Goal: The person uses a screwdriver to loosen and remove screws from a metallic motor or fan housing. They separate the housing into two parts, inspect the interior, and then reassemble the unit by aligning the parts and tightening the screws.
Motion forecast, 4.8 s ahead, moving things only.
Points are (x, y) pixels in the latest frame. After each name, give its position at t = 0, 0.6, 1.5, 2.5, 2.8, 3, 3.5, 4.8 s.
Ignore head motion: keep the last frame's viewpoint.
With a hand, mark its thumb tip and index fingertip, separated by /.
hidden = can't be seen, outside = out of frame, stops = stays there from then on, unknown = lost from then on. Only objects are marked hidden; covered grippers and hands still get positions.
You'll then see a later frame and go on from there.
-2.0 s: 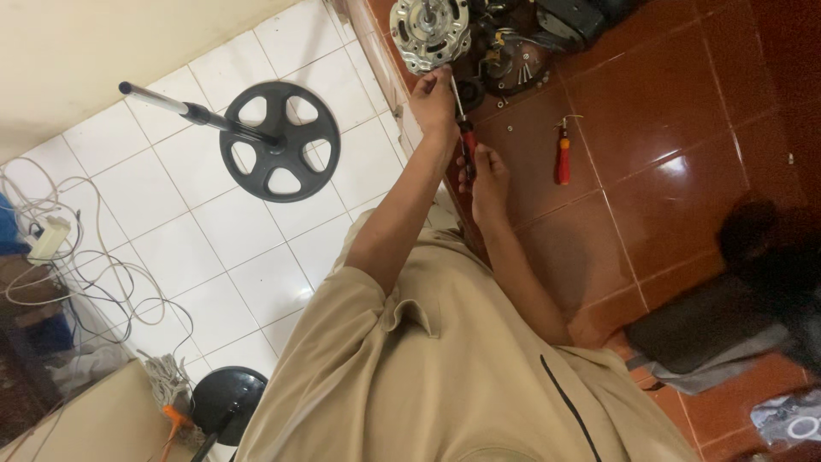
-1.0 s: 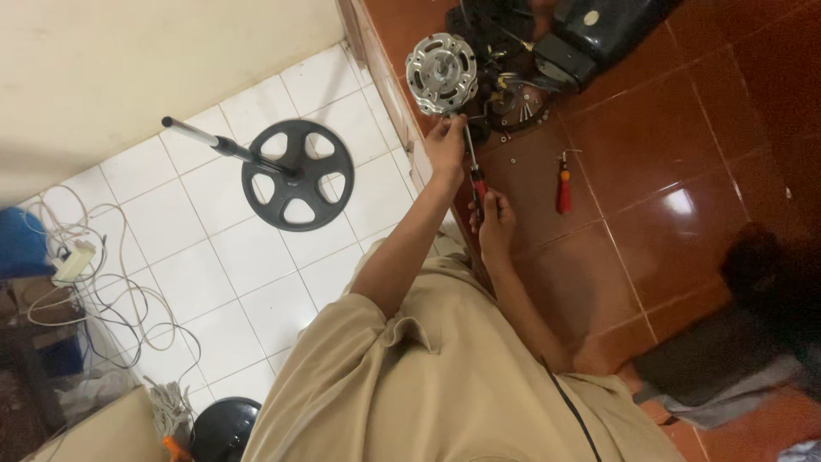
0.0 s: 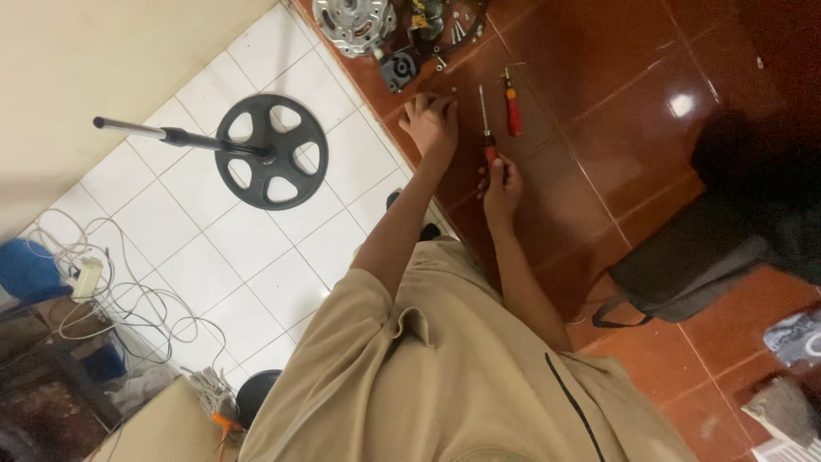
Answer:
red and black screwdriver: (489, 141) (484, 141) (455, 145) (441, 49) (438, 44) (437, 51) (418, 56) (449, 75)
metal motor housing with stator: (353, 18) (353, 18) (353, 18) (400, 45) (402, 37) (403, 42) (392, 38) (383, 46)
black plastic gearbox: (399, 69) (399, 69) (418, 88) (361, 14) outside (361, 4) outside outside
left hand: (453, 105)/(449, 100) (428, 110)/(425, 100) (433, 98)/(408, 62) outside/(391, 22) outside/(400, 8) outside (376, 26)/(380, 8) (402, 43)/(384, 24)
right hand: (497, 160)/(492, 155) (493, 160)/(488, 157) (465, 167)/(463, 156) (418, 69)/(432, 57) (417, 62)/(438, 64) (410, 69)/(429, 65) (404, 67)/(415, 50) (458, 103)/(475, 77)

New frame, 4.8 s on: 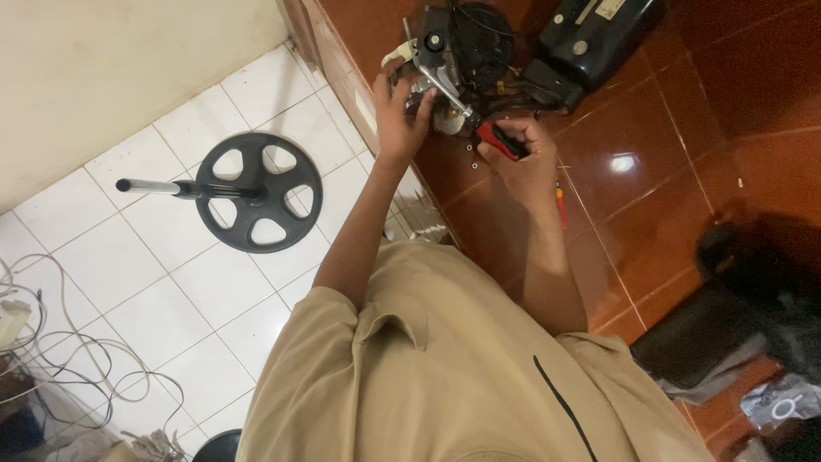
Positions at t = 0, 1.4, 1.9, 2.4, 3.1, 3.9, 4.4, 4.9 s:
red and black screwdriver: (476, 122) (461, 49) (457, 48) (459, 45) (464, 45) (463, 46) (462, 47) (471, 67)
metal motor housing with stator: (430, 90) (443, 93) (442, 91) (441, 90) (439, 96) (438, 100) (443, 101) (438, 106)
metal motor cover with rotor and shaft: (403, 55) (408, 53) (411, 49) (410, 48) (413, 52) (411, 60) (414, 62) (416, 72)
black plastic gearbox: (435, 41) (440, 45) (439, 42) (440, 39) (440, 47) (438, 56) (435, 61) (438, 70)
left hand: (433, 92)/(419, 76) (459, 78)/(449, 66) (450, 73)/(443, 63) (448, 73)/(443, 63) (434, 88)/(433, 74) (443, 97)/(439, 78) (442, 102)/(442, 84) (440, 110)/(441, 91)
right hand: (482, 147)/(499, 126) (461, 15)/(470, 34) (453, 30)/(466, 28) (453, 37)/(473, 28) (456, 29)/(483, 25) unknown

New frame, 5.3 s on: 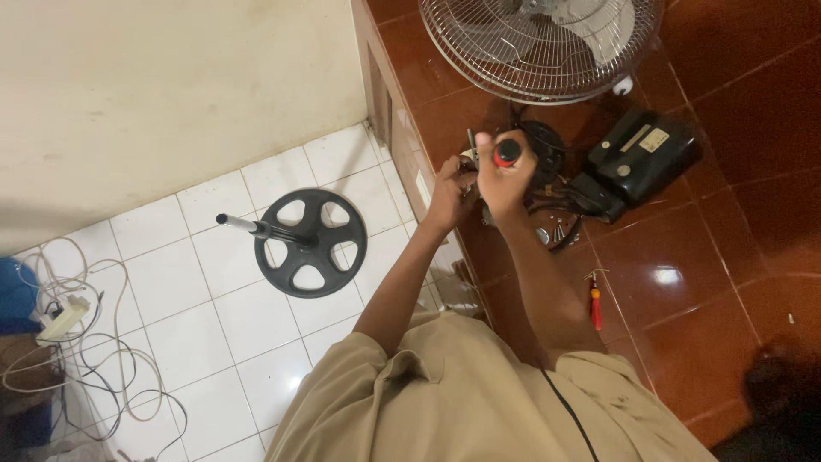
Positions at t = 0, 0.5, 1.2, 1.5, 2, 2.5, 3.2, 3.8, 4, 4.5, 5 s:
red and black screwdriver: (504, 159) (523, 139) (495, 154) (500, 152) (506, 156) (502, 149) (495, 131) (513, 147) (510, 147) (507, 136) (506, 134)
black plastic gearbox: (488, 155) (489, 156) (487, 162) (489, 158) (493, 151) (493, 141) (503, 148) (500, 151) (497, 154) stops
left hand: (482, 191)/(487, 173) (483, 193)/(486, 176) (485, 185)/(483, 175) (485, 186)/(484, 176) (485, 183)/(483, 175) (485, 176)/(483, 168) (490, 175)/(484, 168) (487, 178)/(487, 170) (493, 178)/(492, 170) (486, 179)/(483, 169) (491, 170)/(483, 161)
right hand: (482, 134)/(496, 151) (506, 124)/(519, 127) (477, 153)/(499, 150) (478, 151)/(510, 140) (486, 162)/(505, 151) (480, 141)/(509, 138) (484, 142)/(509, 124) (487, 143)/(514, 139) (486, 152)/(508, 141) (487, 134)/(508, 128) (485, 136)/(505, 131)

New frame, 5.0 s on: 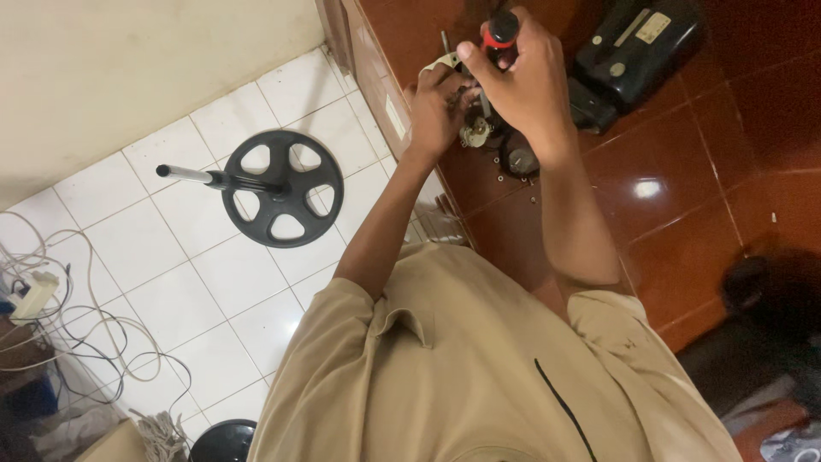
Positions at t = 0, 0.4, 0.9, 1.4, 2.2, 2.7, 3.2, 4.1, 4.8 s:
red and black screwdriver: (494, 45) (509, 43) (502, 46) (496, 52) (538, 74) (653, 125) (684, 197) (647, 188) (587, 196)
metal motor housing with stator: (466, 109) (464, 103) (462, 103) (455, 95) (454, 87) (454, 73) stops
black plastic gearbox: (483, 79) (489, 76) (485, 78) (490, 91) (514, 103) (587, 146) (627, 189) (606, 171) (613, 130)
left hand: (478, 93)/(469, 83) (479, 92)/(468, 78) (482, 89)/(465, 82) (470, 90)/(468, 74) (485, 91)/(484, 86) (562, 126)/(564, 120) (599, 175)/(606, 169) (565, 158)/(570, 153) (556, 156)/(564, 143)
right hand: (469, 50)/(492, 40) (485, 46)/(511, 11) (484, 26)/(526, 1) (501, 26)/(522, 5) (573, 49)/(581, 39) (716, 123)/(715, 116) (736, 214)/(736, 210) (671, 213)/(664, 214) (602, 228)/(597, 226)

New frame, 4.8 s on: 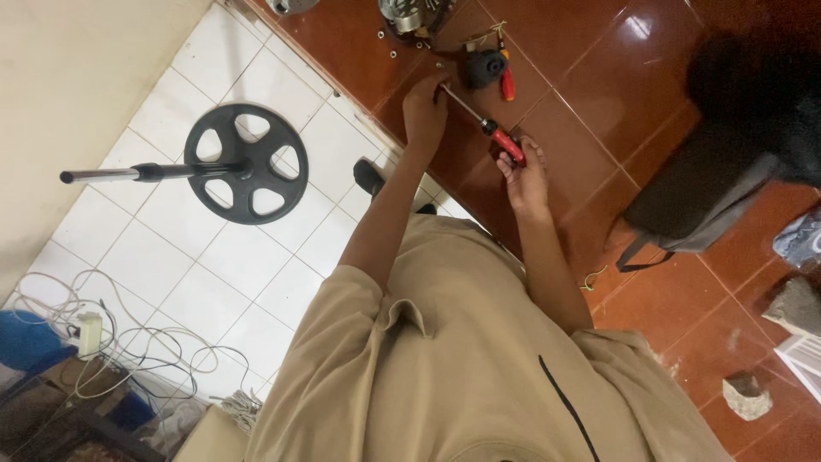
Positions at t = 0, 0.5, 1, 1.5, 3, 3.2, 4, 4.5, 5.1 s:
red and black screwdriver: (490, 127) (491, 124) (474, 120) (450, 121) (452, 219) stops
metal motor housing with stator: (293, 4) (293, 4) hidden hidden (326, 57) (351, 70) (363, 85) (366, 76) (362, 84)
metal motor cover with rotor and shaft: hidden hidden hidden hidden (297, 25) (325, 39) (341, 53) (353, 58) (349, 69)
left hand: (443, 88)/(446, 71) (436, 65)/(432, 51) (431, 98)/(431, 87) (424, 108)/(427, 88) (247, 62)/(253, 61) (280, 46)/(272, 44) (340, 89)/(312, 47) (351, 125)/(313, 21) (356, 121)/(316, 31)
right hand: (528, 144)/(525, 141) (526, 142)/(521, 139) (494, 140)/(496, 138) (468, 146)/(474, 125) (325, 94)/(360, 74) (324, 79)/(363, 65) (350, 99)/(364, 71) (372, 109)/(387, 61) (367, 113)/(369, 80)

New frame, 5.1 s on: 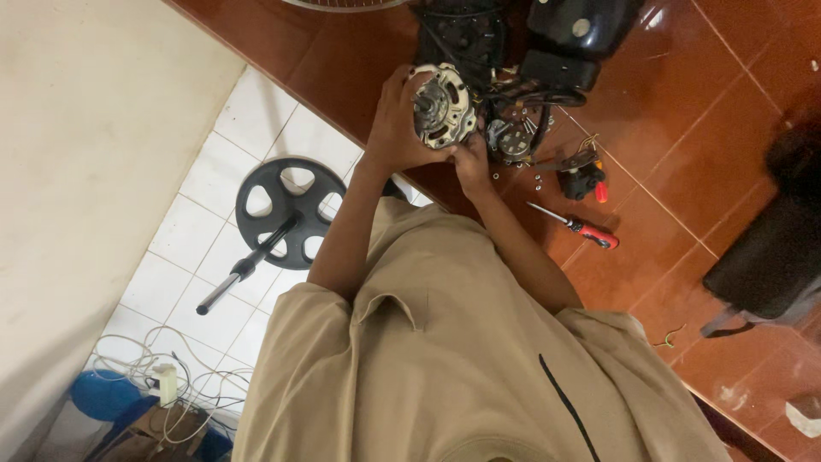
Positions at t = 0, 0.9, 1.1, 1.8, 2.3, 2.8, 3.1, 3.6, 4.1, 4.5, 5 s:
metal motor cover with rotor and shaft: (440, 105) (430, 89) (416, 73) (355, 59) (393, 55) (391, 68) (397, 66) (396, 64) (411, 57) stops
left hand: (453, 149)/(426, 73) (448, 133)/(406, 55) (436, 115)/(395, 42) (320, 61)/(360, 40) (377, 48)/(391, 61) (364, 61)/(391, 53) (367, 62)/(398, 55) (375, 57)/(399, 58) (396, 55)/(402, 49) (411, 56)/(405, 56) (397, 52)/(399, 56)
right hand: (452, 144)/(452, 115) (454, 147)/(450, 132) (453, 144)/(452, 128) (459, 142)/(459, 131) (462, 141)/(467, 126) (462, 169)/(488, 144) (432, 143)/(448, 109) (404, 100)/(413, 36) (410, 96)/(425, 34) (416, 96)/(431, 36) (416, 95)/(436, 38)

